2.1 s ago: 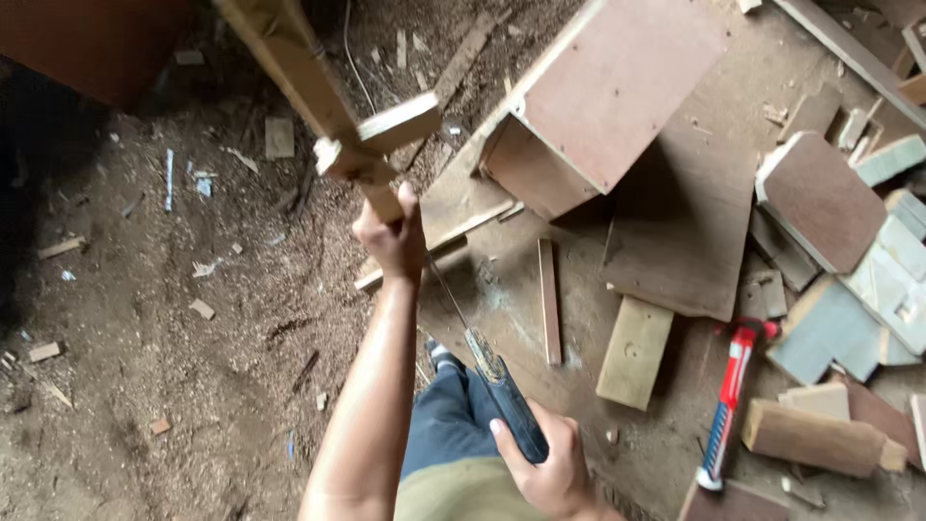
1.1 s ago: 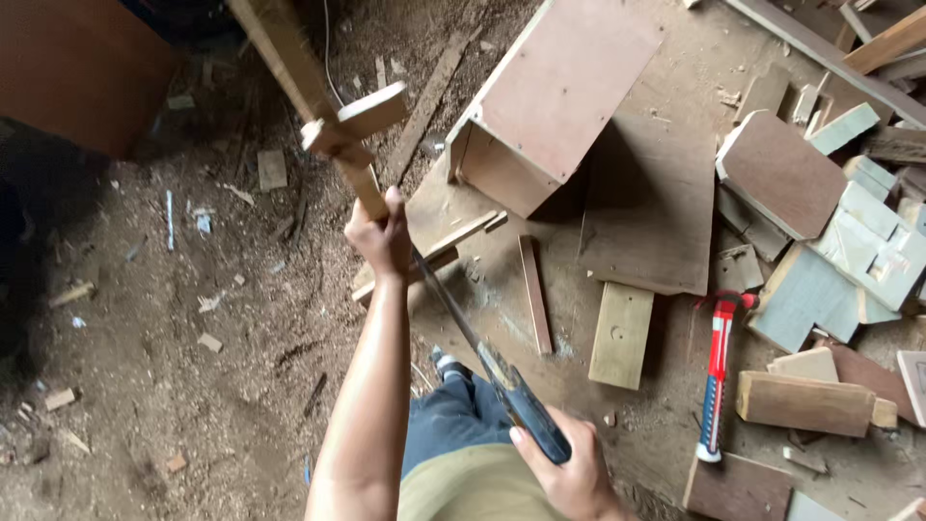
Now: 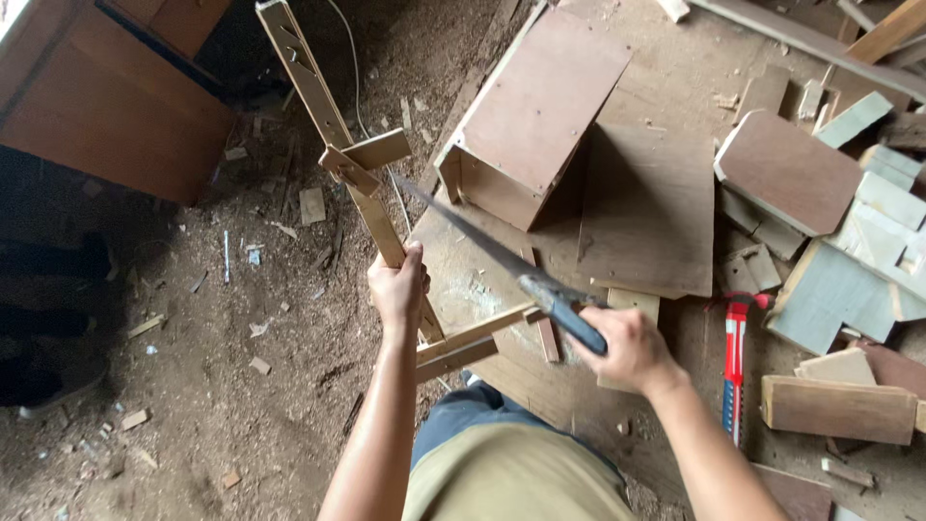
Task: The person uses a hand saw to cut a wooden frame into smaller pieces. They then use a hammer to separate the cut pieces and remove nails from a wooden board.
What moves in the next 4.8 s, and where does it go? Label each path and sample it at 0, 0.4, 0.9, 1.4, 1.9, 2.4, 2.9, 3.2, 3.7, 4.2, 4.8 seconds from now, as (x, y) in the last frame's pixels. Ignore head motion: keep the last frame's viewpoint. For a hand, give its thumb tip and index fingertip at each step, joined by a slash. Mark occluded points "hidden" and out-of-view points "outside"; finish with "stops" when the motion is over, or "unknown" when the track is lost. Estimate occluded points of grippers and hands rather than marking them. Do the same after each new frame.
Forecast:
long wooden frame with crosspieces: (376, 220) (393, 220) (395, 222) (385, 229) (384, 233) (379, 246) (382, 275) (385, 273) (437, 261) (332, 226) (326, 226)
red claw hammer: (734, 370) (734, 370) (734, 370) (734, 370) (734, 370) (734, 370) (727, 372) (702, 368) (671, 397) (480, 367) (482, 346)
left hand: (416, 242)/(414, 257) (437, 247)/(431, 264) (436, 252)/(431, 269) (412, 264)/(403, 276) (416, 262)/(403, 274) (419, 265)/(415, 284) (416, 274)/(423, 290) (423, 276)/(429, 294) (474, 267)/(477, 294) (369, 237)/(371, 245) (364, 235)/(365, 251)
right hand: (571, 332)/(581, 334) (601, 336)/(588, 322) (464, 365)/(484, 327) (448, 365)/(451, 365) (431, 354)/(444, 355) (640, 377)/(666, 367) (710, 389)/(738, 378) (684, 399)/(710, 388) (648, 416)/(672, 408) (488, 385)/(496, 368) (494, 359)/(504, 344)

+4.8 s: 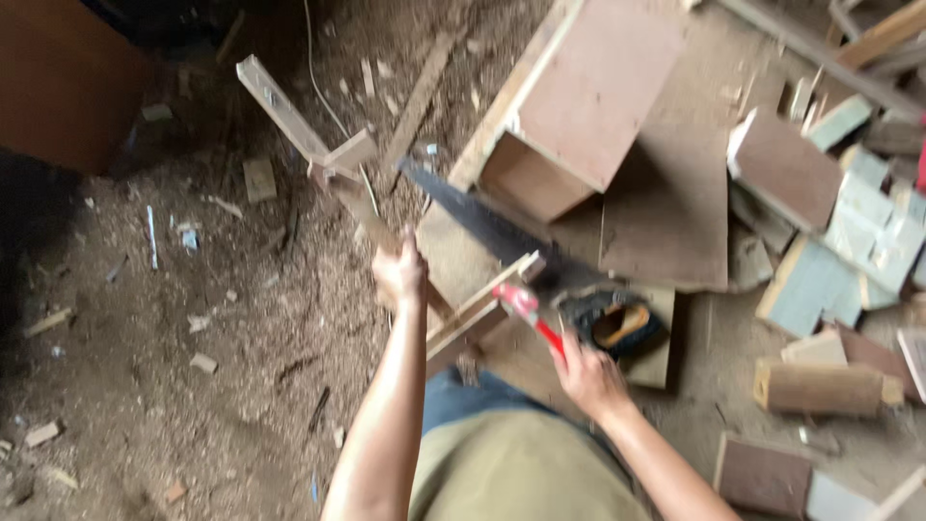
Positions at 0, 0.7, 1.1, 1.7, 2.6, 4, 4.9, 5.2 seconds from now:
long wooden frame with crosspieces: (370, 221) (384, 221) (352, 231) (330, 271) (295, 308) (293, 295) (296, 288) (294, 285)
red claw hammer: (551, 337) (534, 345) (543, 328) (533, 333) (538, 332) (493, 341) (487, 352) (498, 342)
left hand: (412, 229)/(413, 246) (421, 231)/(419, 248) (402, 242)/(404, 252) (382, 274)/(368, 265) (334, 271)/(348, 297) (337, 264)/(344, 283) (335, 258)/(342, 281) (332, 252)/(341, 277)
right hand: (555, 347)/(562, 332) (536, 358)/(543, 344) (544, 346)/(548, 338) (537, 352)/(541, 350) (534, 355)/(535, 344) (498, 355)/(506, 350) (490, 362)/(496, 356) (496, 352)/(503, 346)

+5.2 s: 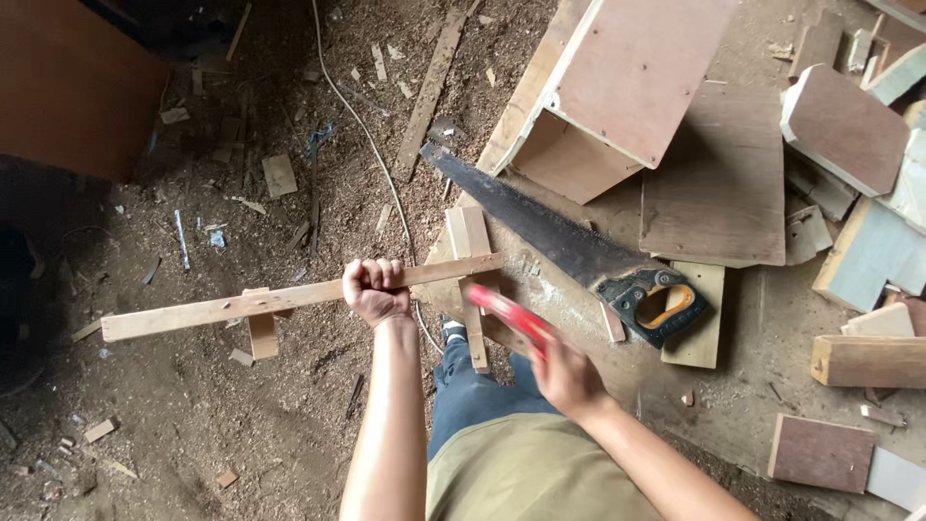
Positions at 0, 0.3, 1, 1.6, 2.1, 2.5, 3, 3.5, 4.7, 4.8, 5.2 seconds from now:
long wooden frame with crosspieces: (318, 292) (314, 285) (288, 236) (336, 190) (361, 243) (399, 229) (737, 259) (769, 258) stops
red claw hammer: (532, 336) (517, 332) (544, 342) (553, 361) (557, 379) (586, 378) (749, 401) (772, 392) (682, 363) (689, 376) (771, 440)
left hand: (354, 255)/(365, 280) (353, 254)/(365, 280) (355, 233)/(340, 230) (379, 197)/(369, 193) (407, 245)/(393, 253) (459, 253)/(438, 240) (760, 314)/(743, 287) (732, 312)/(723, 300) (735, 370)/(747, 356) (736, 397)/(742, 388) (727, 450)/(775, 373)
right hand: (530, 346)/(537, 339) (521, 347)/(533, 342) (548, 358)/(551, 351) (546, 371)/(555, 365) (554, 389)/(568, 381) (585, 387)/(603, 383) (740, 413)/(765, 411) (765, 416)/(790, 406) (683, 409)/(700, 389) (684, 414)/(701, 401) (758, 466)/(754, 467)

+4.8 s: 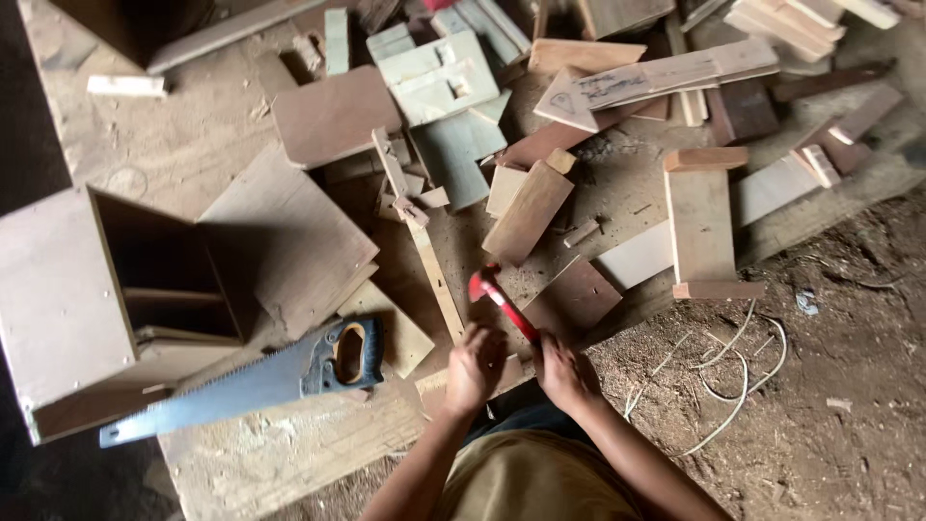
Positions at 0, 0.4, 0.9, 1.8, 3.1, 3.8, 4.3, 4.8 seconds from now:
red claw hammer: (519, 321) (582, 323) (608, 313) (610, 290) (603, 319) (640, 293) (638, 312) (627, 315)
left hand: (506, 345)/(505, 334) (562, 364)/(523, 292) (537, 351)/(524, 289) (536, 330)/(516, 256) (536, 326)/(523, 276) (550, 319)/(527, 256) (554, 319)/(533, 259) (552, 320)/(524, 255)
right hand: (541, 350)/(543, 328) (588, 354)/(593, 352) (623, 339)/(619, 338) (617, 308)/(620, 296) (613, 339)/(620, 335) (646, 316)/(646, 311) (642, 331)/(645, 330) (631, 332)/(637, 336)

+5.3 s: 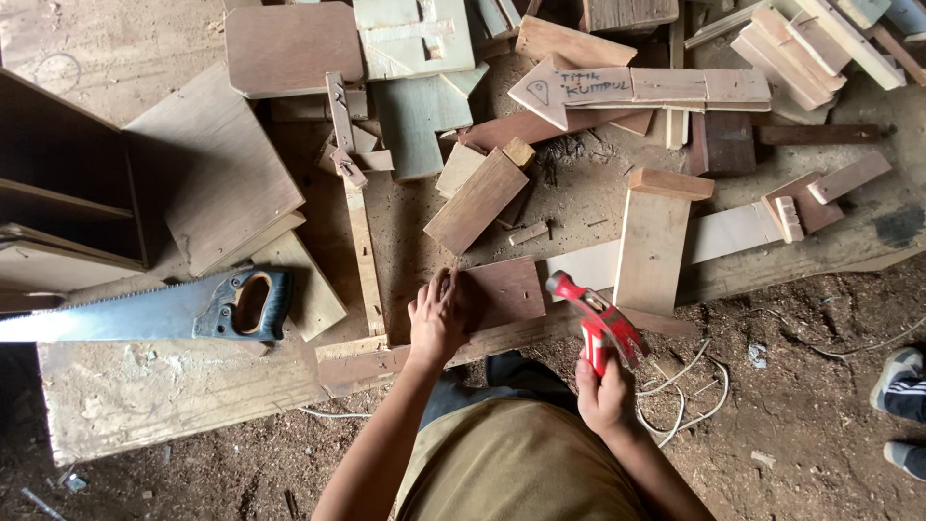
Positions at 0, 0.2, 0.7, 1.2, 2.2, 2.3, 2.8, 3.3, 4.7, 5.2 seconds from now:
red claw hammer: (596, 347) (553, 341) (573, 340) (584, 338) (608, 355) (589, 356) (562, 336) (569, 331) (585, 321) (572, 333)
left hand: (473, 327)/(452, 263) (466, 330)/(460, 267) (501, 314)/(481, 258) (499, 318)/(485, 264) (488, 325)/(470, 256) (490, 321)/(472, 257) (487, 333)/(474, 263) (485, 333)/(472, 262) (463, 297)/(447, 284) (467, 293)/(453, 291)
right hand: (581, 362)/(580, 356) (555, 357)/(564, 360) (573, 359)/(579, 359) (577, 351)/(586, 355) (589, 365)/(590, 361) (566, 354)/(568, 352) (560, 343)/(570, 350) (571, 348)/(577, 345) (581, 343)/(586, 354) (570, 348)/(578, 346)

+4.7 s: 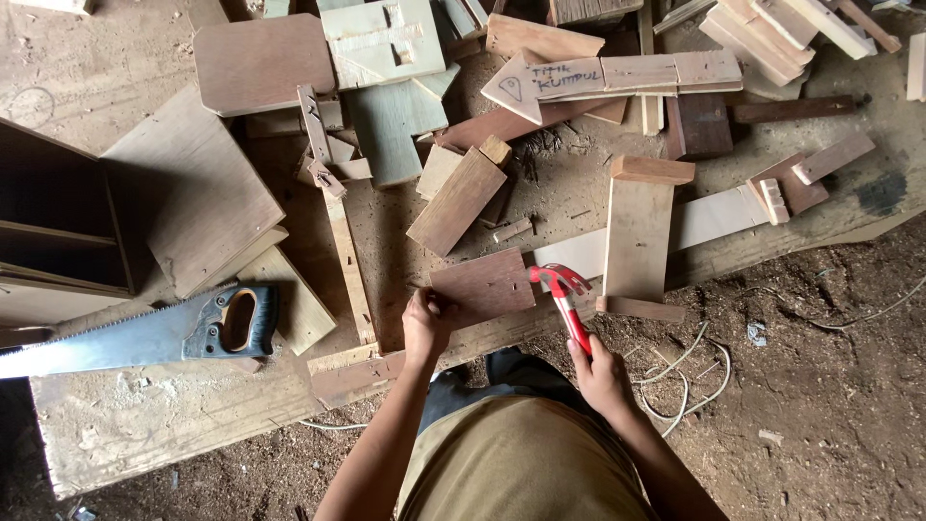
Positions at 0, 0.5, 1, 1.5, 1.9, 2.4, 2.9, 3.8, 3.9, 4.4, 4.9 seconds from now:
red claw hammer: (574, 324) (561, 338) (572, 321) (566, 327) (532, 332) (530, 325) (529, 320) (574, 314) (582, 316) (554, 290) (523, 303)
left hand: (452, 308)/(436, 296) (456, 303)/(443, 302) (454, 305)/(443, 306) (453, 306)/(442, 305) (452, 307)/(440, 304) (451, 311)/(441, 309) (448, 310)/(439, 306) (449, 307)/(443, 307) (445, 312)/(440, 316) (491, 338)/(470, 287) (488, 353)/(472, 271)
right hand: (572, 347)/(578, 357) (560, 353)/(568, 350) (570, 344)/(580, 348) (563, 344)/(573, 352) (538, 347)/(550, 350) (534, 341)/(546, 338) (535, 339)/(548, 341) (578, 342)/(572, 344) (581, 341)/(573, 317) (573, 339)/(554, 302) (541, 349)/(531, 326)

